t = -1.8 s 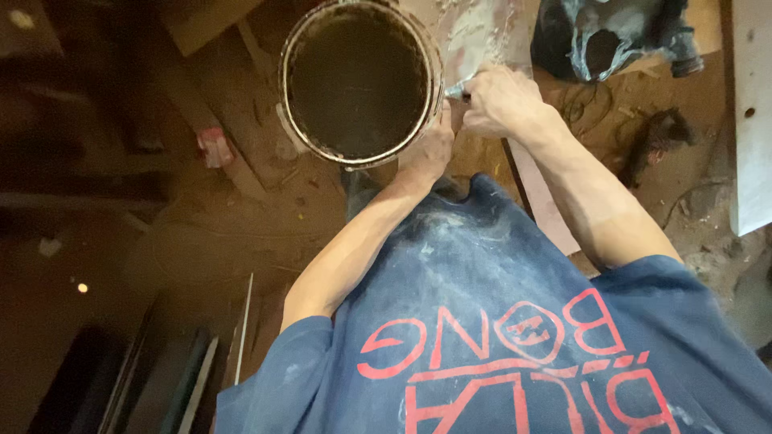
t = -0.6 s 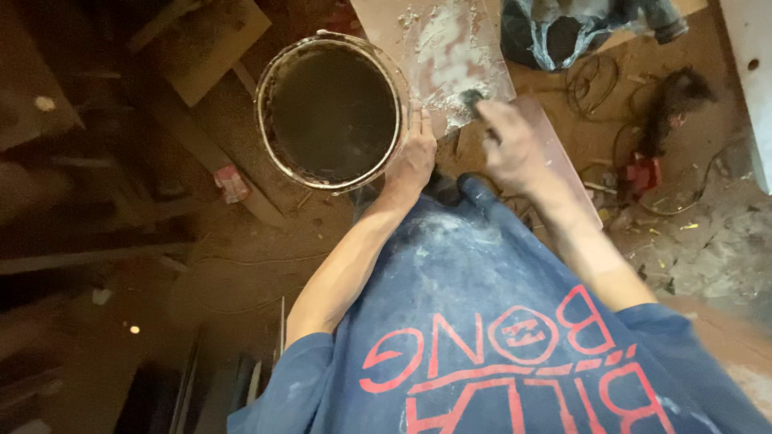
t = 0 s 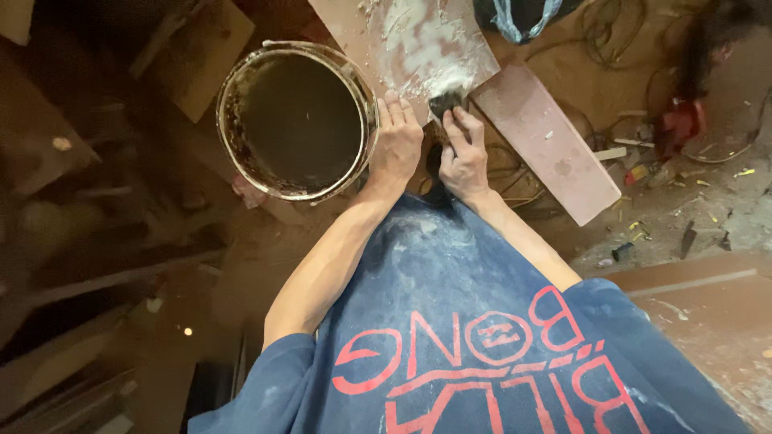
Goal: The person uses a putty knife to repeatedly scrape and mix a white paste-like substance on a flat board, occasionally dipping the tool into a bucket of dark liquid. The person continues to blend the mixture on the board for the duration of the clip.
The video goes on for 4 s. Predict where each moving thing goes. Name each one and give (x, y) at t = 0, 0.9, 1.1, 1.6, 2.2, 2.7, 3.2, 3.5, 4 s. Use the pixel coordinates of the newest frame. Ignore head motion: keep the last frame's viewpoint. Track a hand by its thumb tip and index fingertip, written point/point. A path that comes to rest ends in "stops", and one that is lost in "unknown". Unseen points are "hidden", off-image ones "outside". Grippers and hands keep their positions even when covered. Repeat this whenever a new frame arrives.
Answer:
putty knife with dark handle: (449, 107) (445, 89) (452, 73) (442, 87) (464, 46) (449, 110) (433, 50) (446, 107) outside
right hand: (451, 143)/(444, 112) (475, 131)/(453, 96) (470, 106)/(457, 87) (481, 107)/(454, 97) (512, 63)/(472, 63) (460, 147)/(444, 115) (440, 107)/(439, 71) (457, 151)/(448, 116) outside

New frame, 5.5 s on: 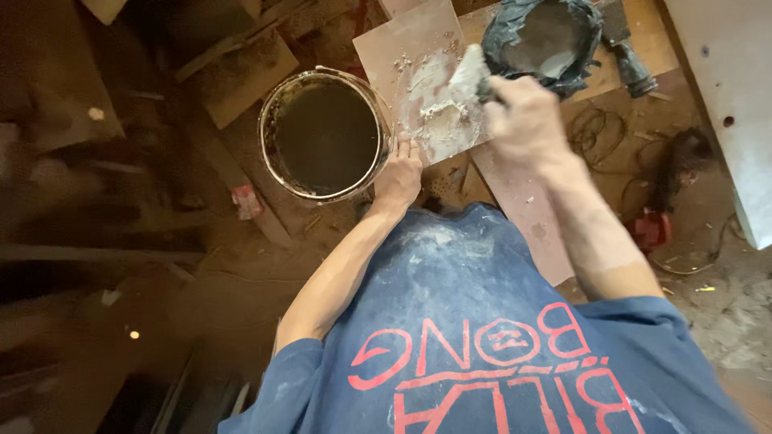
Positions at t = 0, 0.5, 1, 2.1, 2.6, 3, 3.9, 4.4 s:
putty knife with dark handle: (479, 84) (455, 111) (563, 40) (572, 69) (448, 105) (455, 108) (551, 42) (559, 50)
right hand: (492, 100)/(491, 78) (465, 124)/(456, 104) (587, 51)/(583, 43) (586, 78)/(580, 68) (467, 125)/(460, 110) (462, 126)/(464, 119) (576, 53)/(578, 54) (577, 58)/(571, 49)

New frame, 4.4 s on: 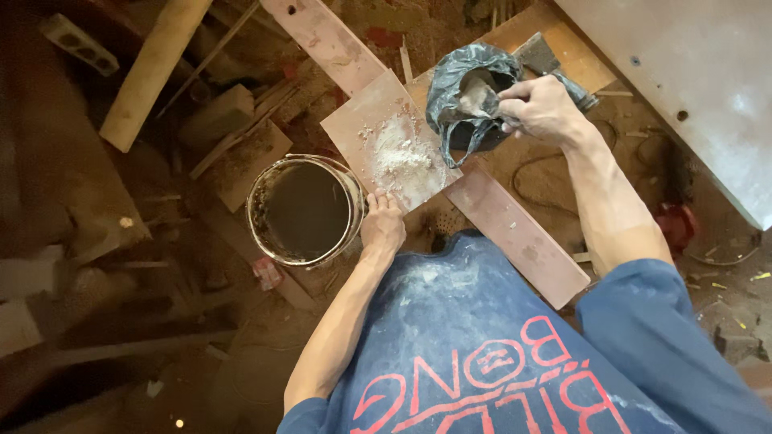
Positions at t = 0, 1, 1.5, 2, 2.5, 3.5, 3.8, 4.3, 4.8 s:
putty knife with dark handle: (487, 104) (417, 176) (423, 170) (333, 201) (304, 222) (415, 159) (323, 198) (333, 186) (412, 177)
left hand: (395, 219)/(386, 193) (391, 216)/(386, 195) (393, 215)/(389, 197) (396, 202)/(402, 202) (395, 206)/(390, 195) (389, 216)/(384, 192) (403, 207)/(392, 190) (384, 209)/(384, 180) (391, 216)/(388, 194)
right hand: (503, 107)/(498, 100) (420, 185)/(418, 169) (427, 183)/(426, 172) (361, 210)/(342, 188) (316, 217)/(303, 203) (433, 172)/(428, 159) (344, 198)/(334, 190) (362, 183)/(356, 170) (446, 212)/(421, 185)

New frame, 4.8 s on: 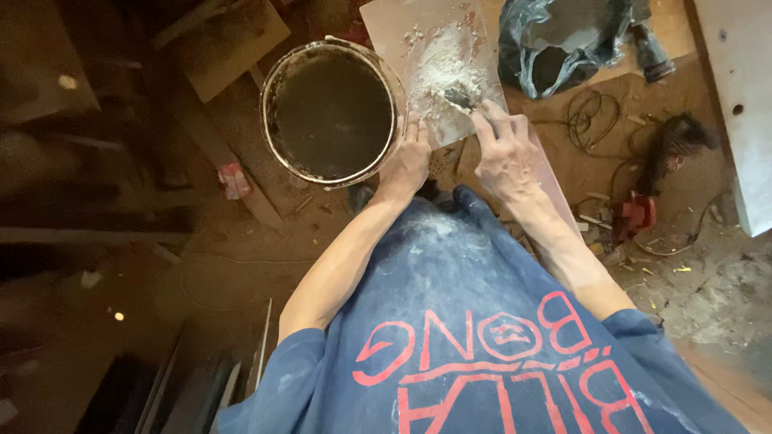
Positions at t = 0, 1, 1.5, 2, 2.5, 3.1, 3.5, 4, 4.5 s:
putty knife with dark handle: (464, 101) (451, 94) (446, 90) (494, 140) (480, 124) (462, 111) (468, 107) (458, 97) (471, 111)
right hand: (488, 152)/(474, 114) (476, 128)/(463, 107) (476, 114)/(457, 101) (505, 146)/(498, 139) (489, 127)/(483, 120) (474, 145)/(466, 127) (484, 128)/(484, 121) (468, 128)/(464, 109) (486, 140)/(475, 124)

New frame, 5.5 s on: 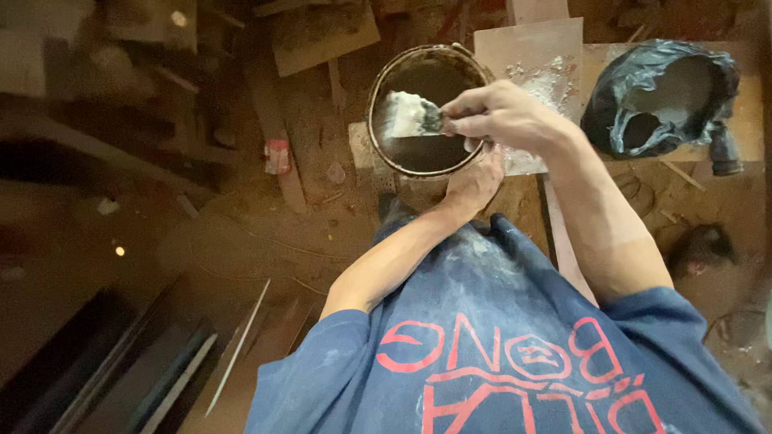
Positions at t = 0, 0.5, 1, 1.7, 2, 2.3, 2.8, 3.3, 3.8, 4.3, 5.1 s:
putty knife with dark handle: (429, 118) (574, 123) (577, 124) (450, 121) (565, 124) (542, 133) (539, 139) (533, 128) (536, 130) (534, 130) (530, 131)
left hand: (487, 165)/(487, 145) (483, 170)/(491, 147) (482, 166)/(497, 143) (494, 175)/(490, 169) (483, 170)/(496, 153) (480, 174)/(491, 150) (482, 176)/(492, 151) (483, 176)/(490, 155) (487, 170)/(491, 150) stops
right hand: (461, 126)/(446, 115) (583, 144)/(585, 124) (586, 145)/(585, 126) (471, 129)/(465, 115) (581, 155)/(580, 135) (555, 180)/(549, 143) (549, 171)/(546, 159) (549, 161)/(541, 143) (543, 172)/(546, 147) (545, 163)/(541, 147) (531, 164)/(533, 147)

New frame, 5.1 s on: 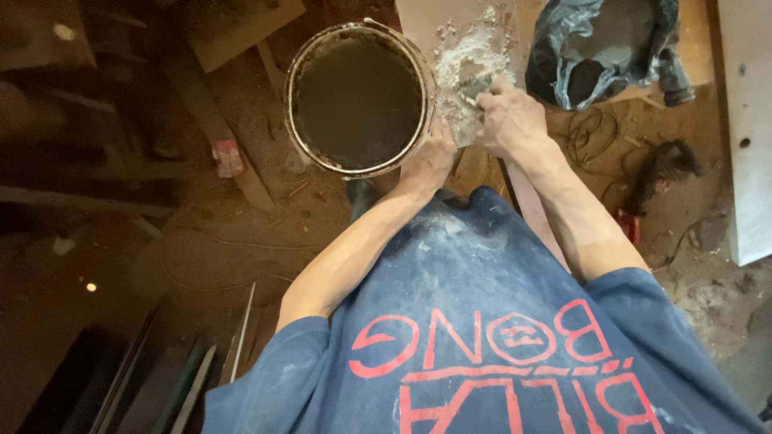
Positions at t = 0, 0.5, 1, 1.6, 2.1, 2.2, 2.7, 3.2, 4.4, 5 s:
putty knife with dark handle: (475, 89) (487, 97) (488, 73) (489, 70) (502, 94) (479, 88) (350, 105) (500, 86) (475, 81) (473, 69)
left hand: (438, 142)/(439, 114) (436, 140)/(435, 113) (440, 139)/(438, 117) (439, 139)/(439, 116) (436, 139)/(438, 122) (438, 134)/(439, 128) (445, 135)/(444, 127) (439, 141)/(440, 115) (445, 121)/(440, 108) (436, 134)/(434, 113)
right hand: (483, 125)/(482, 106) (491, 152)/(487, 108) (511, 112)/(499, 87) (522, 107)/(493, 80) (511, 110)/(503, 79) (493, 110)/(485, 84) (377, 107)/(364, 98) (515, 106)/(509, 77) (487, 135)/(482, 89) (491, 122)/(483, 80)

